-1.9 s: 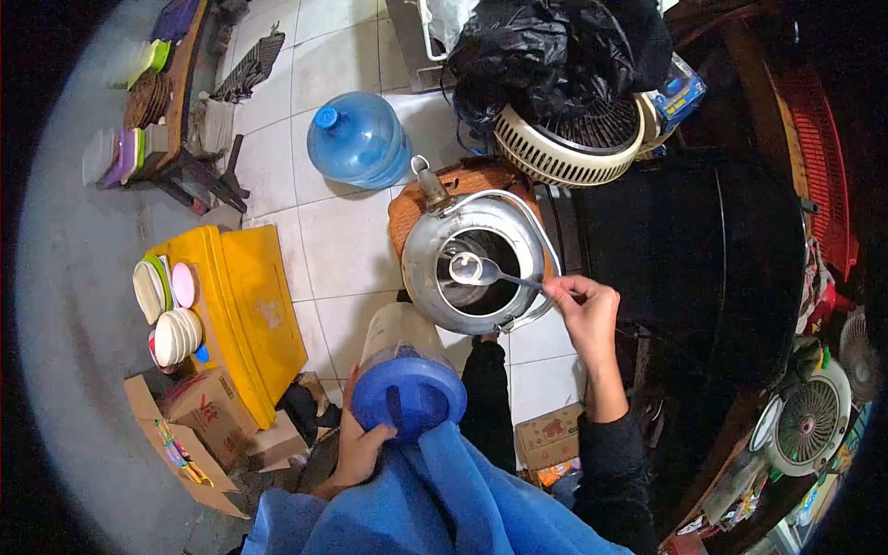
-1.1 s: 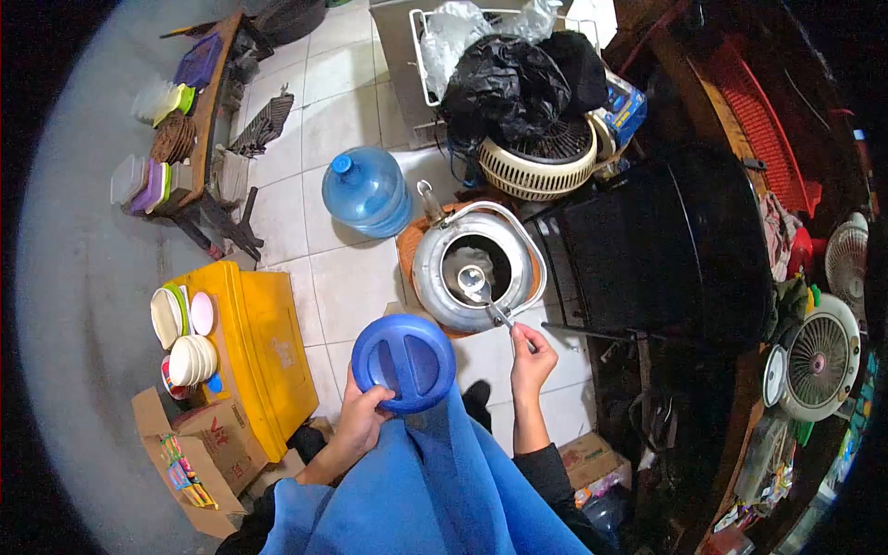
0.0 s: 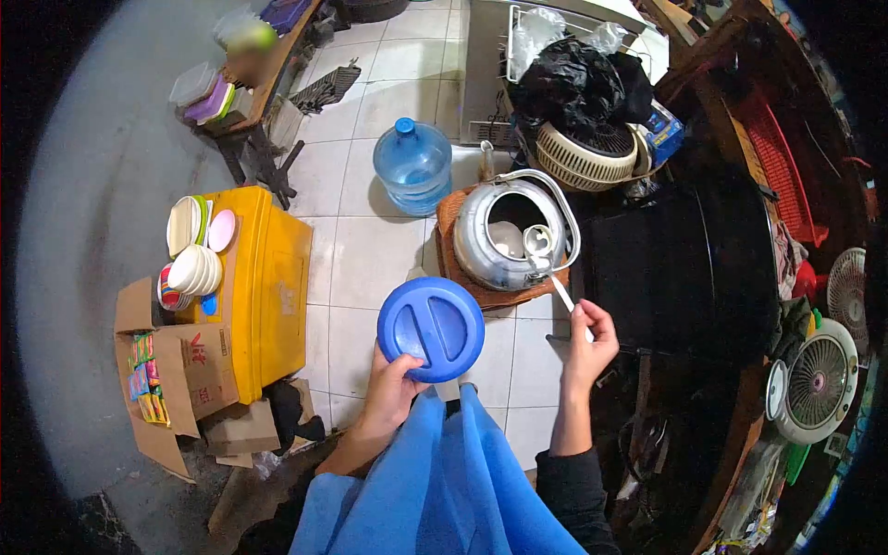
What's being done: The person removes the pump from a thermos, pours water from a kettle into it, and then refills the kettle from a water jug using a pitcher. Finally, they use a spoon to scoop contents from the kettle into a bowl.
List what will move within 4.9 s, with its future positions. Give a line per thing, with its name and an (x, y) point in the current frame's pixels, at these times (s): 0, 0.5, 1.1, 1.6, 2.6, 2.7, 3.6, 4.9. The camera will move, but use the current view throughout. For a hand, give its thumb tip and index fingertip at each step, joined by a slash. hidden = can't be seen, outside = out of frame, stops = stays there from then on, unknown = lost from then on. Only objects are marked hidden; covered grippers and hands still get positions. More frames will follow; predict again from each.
metal spoon: (558, 286) (622, 125) (619, 50) (621, 44) outside outside outside outside
small cream plastic ring: (538, 240) (572, 71) (566, 12) (572, 6) outside outside outside outside
clear plastic pitcher: (431, 340) (379, 296) (358, 255) (356, 250) (335, 235) (334, 233) (323, 223) (351, 164)
blue pitcher lid: (430, 329) (380, 286) (360, 250) (358, 248) (335, 231) (334, 229) (323, 221) (349, 160)
left hand: (420, 360)/(406, 324) (364, 322)/(349, 283) (344, 283)/(337, 252) (338, 277)/(335, 248) (317, 258)/(317, 235) (317, 254)/(318, 231) (308, 246)/(302, 232) (345, 172)/(326, 180)
right hand: (578, 308)/(581, 305) (672, 145)/(680, 149) (669, 64)/(684, 70) (669, 57)/(686, 67) (630, 8)/(648, 14) (631, 6)/(649, 14) outside outside

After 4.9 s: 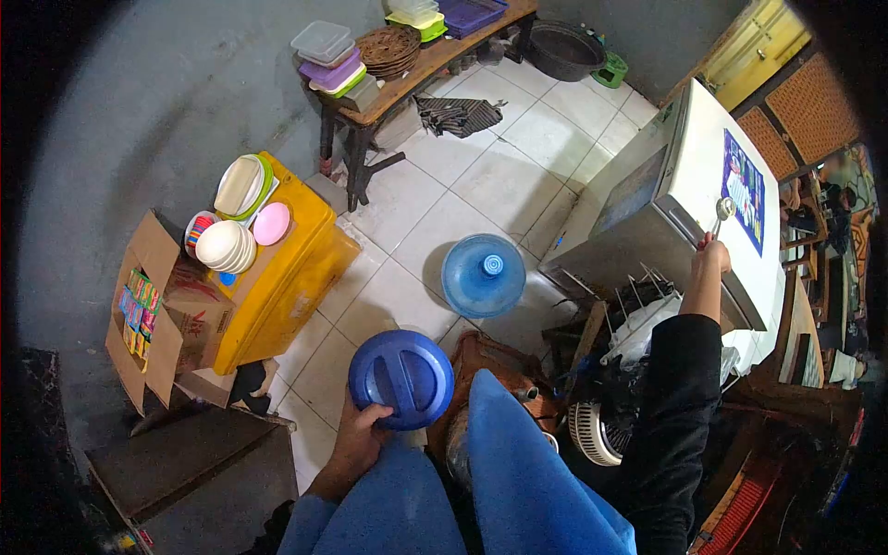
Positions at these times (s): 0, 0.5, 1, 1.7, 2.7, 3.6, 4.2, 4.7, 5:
clear plastic pitcher: (401, 386) (393, 389) (353, 389) (347, 400) (321, 457) (335, 465) (334, 458) (329, 465) (336, 473)
blue pitcher lid: (401, 379) (393, 382) (356, 385) (351, 408) (310, 468) (327, 477) (323, 478) (324, 487) (331, 500)
left hand: (388, 411)/(372, 371) (380, 414)/(364, 373) (335, 413)/(335, 371) (324, 436)/(319, 406) (282, 433)/(280, 439) (294, 439)/(287, 438) (295, 427)/(287, 423) (297, 431)/(293, 430) (300, 441)/(292, 439)
right hand: (714, 241)/(717, 244) (721, 242)/(720, 265) (474, 385)/(497, 369) (363, 426)/(388, 423) (304, 478)/(298, 461) (329, 488)/(321, 469) (308, 484)/(312, 469) (311, 491)/(319, 479) (317, 498)/(313, 476)

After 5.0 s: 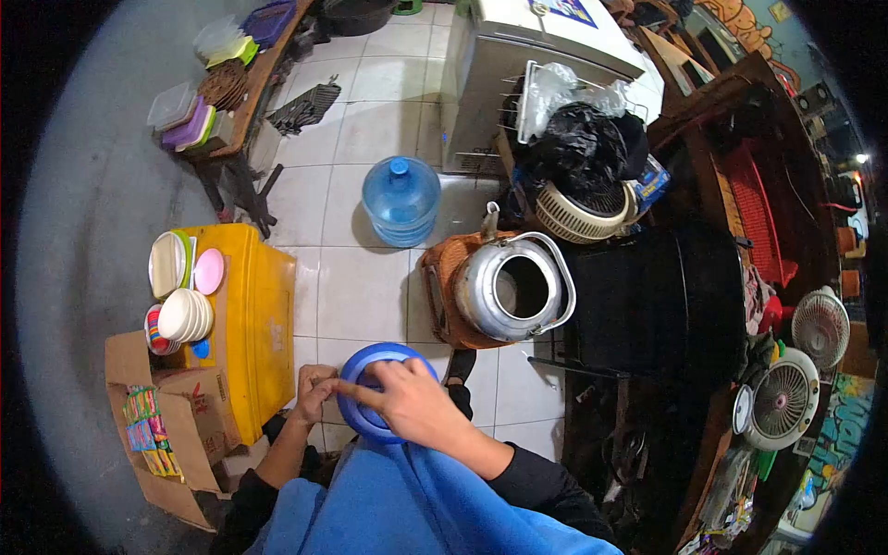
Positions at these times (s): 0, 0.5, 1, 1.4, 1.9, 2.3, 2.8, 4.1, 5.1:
clear plastic pitcher: (384, 394) (381, 389) (406, 403) (384, 362) (387, 358) (381, 348) (559, 412) outside outside
blue pitcher lid: (387, 393) (398, 387) (427, 402) (422, 363) (422, 356) (442, 351) (643, 465) outside outside
left hand: (330, 380)/(325, 392) (329, 384)/(328, 389) (366, 414)/(366, 408) (378, 410)/(368, 406) (385, 405)/(378, 398) (356, 387)/(351, 382) (497, 464)/(501, 446) outside outside
right hand: (374, 405)/(351, 375) (400, 406)/(376, 374) (431, 424)/(413, 396) (402, 417)/(405, 367) (401, 405)/(404, 368) (415, 398)/(437, 374) (648, 499)/(650, 476) outside outside

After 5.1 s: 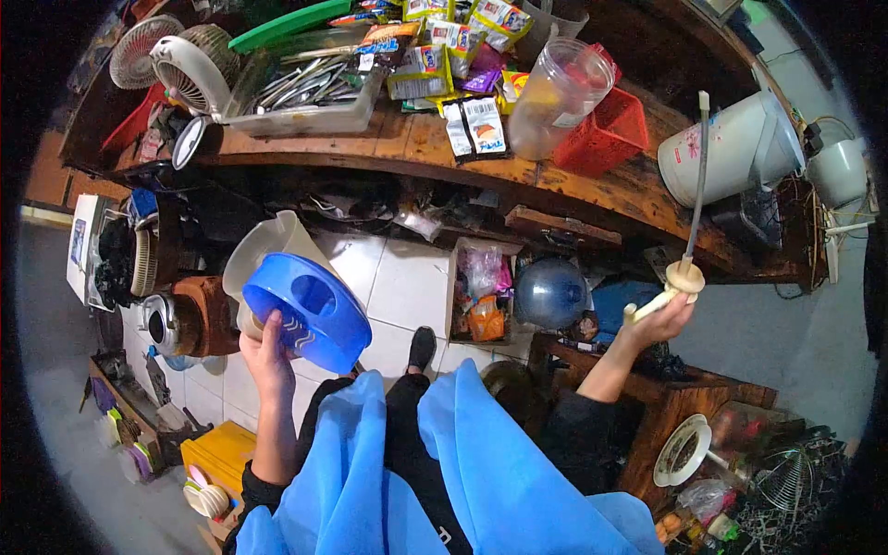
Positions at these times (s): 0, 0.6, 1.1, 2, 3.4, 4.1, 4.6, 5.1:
clear plastic pitcher: (271, 258) (201, 315) (159, 420) (142, 455) (156, 470) (214, 494) (220, 502) (196, 485)
blue pitcher lid: (308, 311) (247, 351) (180, 415) (134, 428) (140, 447) (202, 463) (230, 486) (230, 486)
cream thermos pump with tube: (685, 271) (414, 261) (125, 332) (70, 270) (54, 355) hidden hidden hidden
left hand: (273, 313)/(273, 305) (222, 359)/(224, 357) (173, 430)/(181, 431) (141, 446)/(146, 445) (154, 459)/(156, 458) (222, 495)/(222, 495) (226, 511)/(228, 505) (200, 493)/(201, 488)
right hand: (683, 296)/(685, 279) (431, 287)/(477, 237) (147, 324)/(146, 296) (78, 249)/(81, 252) (130, 439)/(127, 429) (198, 458)/(207, 453) (231, 483)/(231, 480) (206, 454)/(214, 444)

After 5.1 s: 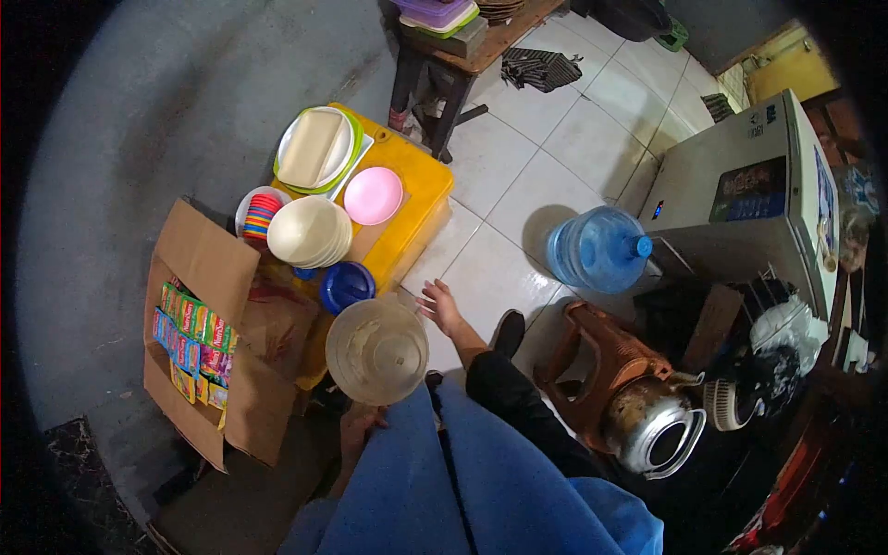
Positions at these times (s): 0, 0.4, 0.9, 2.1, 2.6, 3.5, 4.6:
clear plastic pitcher: (376, 352) (467, 273) (486, 259) (471, 219) (524, 219) (492, 258) (422, 294)
large blue water jug: (598, 250) (601, 250) (600, 250) (598, 253) (599, 255) (554, 252) (530, 272)
small blue jug cap: (642, 246) (656, 235) (640, 237) (415, 188) stops
left hand: (368, 417)/(379, 412) (460, 328)/(467, 331) (474, 311)/(476, 314) (457, 256)/(460, 267) (516, 242)/(511, 256) (489, 281)/(482, 285) (436, 311)/(434, 314)
right hand: (426, 282)/(436, 279) (633, 239)/(653, 225) (624, 242)/(639, 229) (607, 252)/(628, 252) (618, 247)/(635, 239) (525, 262)/(518, 240) (450, 301)/(446, 292)

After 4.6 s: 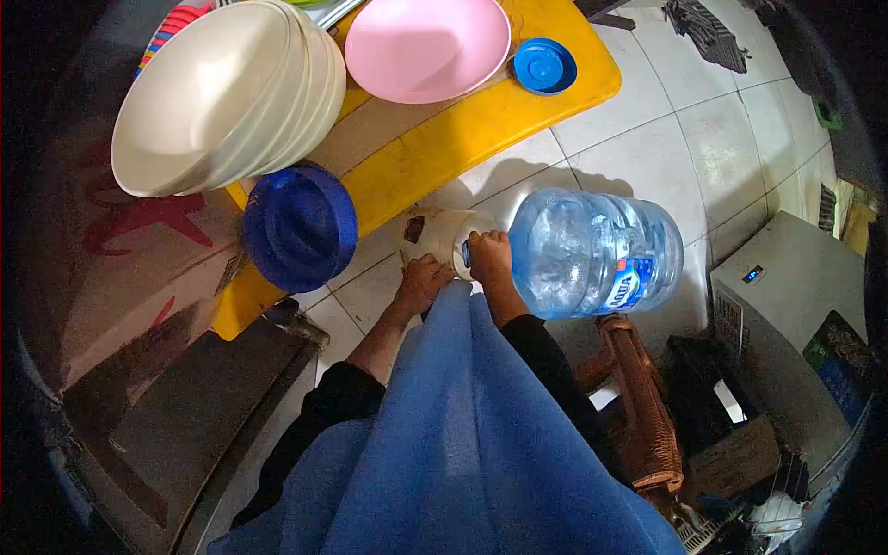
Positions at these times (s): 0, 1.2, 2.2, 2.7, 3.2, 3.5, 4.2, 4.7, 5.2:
clear plastic pitcher: (441, 239) (440, 225) (442, 223) (443, 223) (442, 224) (442, 224) (444, 223) (474, 256) (673, 274)
large blue water jug: (590, 254) (586, 249) (581, 245) (582, 246) (582, 246) (582, 246) (583, 246) (624, 272) (728, 302)
left hand: (453, 277)/(447, 276) (444, 256)/(434, 259) (442, 252)/(430, 254) (444, 250)/(432, 254) (445, 251)/(432, 252) (445, 251)/(432, 254) (445, 252)/(431, 253) (463, 285)/(450, 280) (638, 293)/(628, 279)
right hand: (478, 261)/(477, 246) (474, 245)/(473, 234) (470, 233)/(472, 232) (472, 242)/(472, 231) (472, 242)/(472, 230) (473, 243)/(472, 232) (473, 242)/(473, 231) (530, 283)/(529, 263) (705, 330)/(722, 292)

